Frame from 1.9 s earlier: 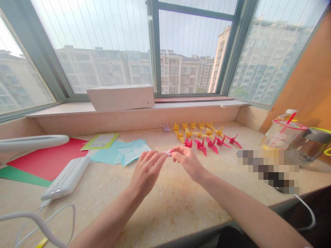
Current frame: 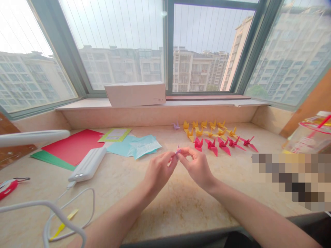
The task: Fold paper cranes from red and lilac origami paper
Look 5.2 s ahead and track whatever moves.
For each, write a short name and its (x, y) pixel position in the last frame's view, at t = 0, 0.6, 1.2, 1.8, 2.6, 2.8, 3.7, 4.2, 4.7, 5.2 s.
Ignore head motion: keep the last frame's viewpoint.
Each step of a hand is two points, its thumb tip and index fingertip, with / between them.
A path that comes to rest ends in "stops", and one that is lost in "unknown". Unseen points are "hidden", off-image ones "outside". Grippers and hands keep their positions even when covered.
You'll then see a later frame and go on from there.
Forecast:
lilac paper crane: (177, 155) (176, 157) (175, 159) (176, 158) (177, 157) (177, 157) (180, 164) (177, 155) stops
left hand: (177, 157)/(178, 159) (175, 155)/(177, 158) (172, 154)/(175, 156) (174, 155)/(177, 155) (176, 155)/(180, 155) (176, 155)/(180, 155) (181, 158)/(184, 162) (177, 152)/(176, 152) stops
right hand: (179, 155)/(177, 152) (179, 157)/(173, 155) (181, 158)/(173, 155) (182, 156)/(175, 153) (181, 153)/(178, 150) (181, 154)/(178, 151) (179, 155)/(179, 156) (180, 149)/(179, 147) stops

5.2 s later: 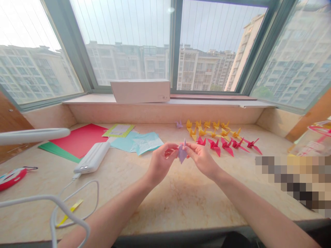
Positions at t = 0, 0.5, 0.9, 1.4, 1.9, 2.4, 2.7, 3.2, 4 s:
right hand: (183, 147)/(177, 147) (182, 149)/(176, 155) (182, 150)/(177, 154) (181, 152)/(177, 152) (182, 151)/(180, 152) (183, 151)/(181, 153) (184, 150)/(183, 151) (184, 151)/(181, 151) (183, 152)/(183, 154)

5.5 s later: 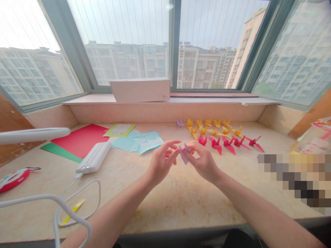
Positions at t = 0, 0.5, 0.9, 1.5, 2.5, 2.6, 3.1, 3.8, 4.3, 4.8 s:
lilac paper crane: (185, 154) (185, 154) (186, 155) (186, 154) (185, 156) (185, 156) (185, 150) (182, 146) stops
left hand: (181, 150)/(180, 145) (181, 150)/(180, 152) (181, 151)/(180, 150) (180, 152)/(180, 154) (182, 150)/(181, 154) (181, 149)/(179, 154) (185, 152)/(181, 152) (181, 148)/(178, 145) (182, 149)/(178, 148) (180, 149)/(178, 150)
right hand: (183, 152)/(183, 154) (183, 152)/(183, 154) (183, 153)/(185, 156) (185, 151)/(185, 154) (182, 153)/(183, 157) (182, 153)/(182, 156) (185, 149)/(184, 149) (190, 144)/(183, 147) (184, 149)/(178, 146) (184, 150)/(182, 136)

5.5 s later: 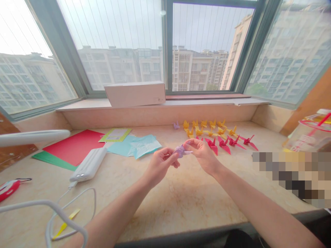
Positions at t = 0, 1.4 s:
left hand: (180, 153)/(179, 158) (178, 152)/(173, 147)

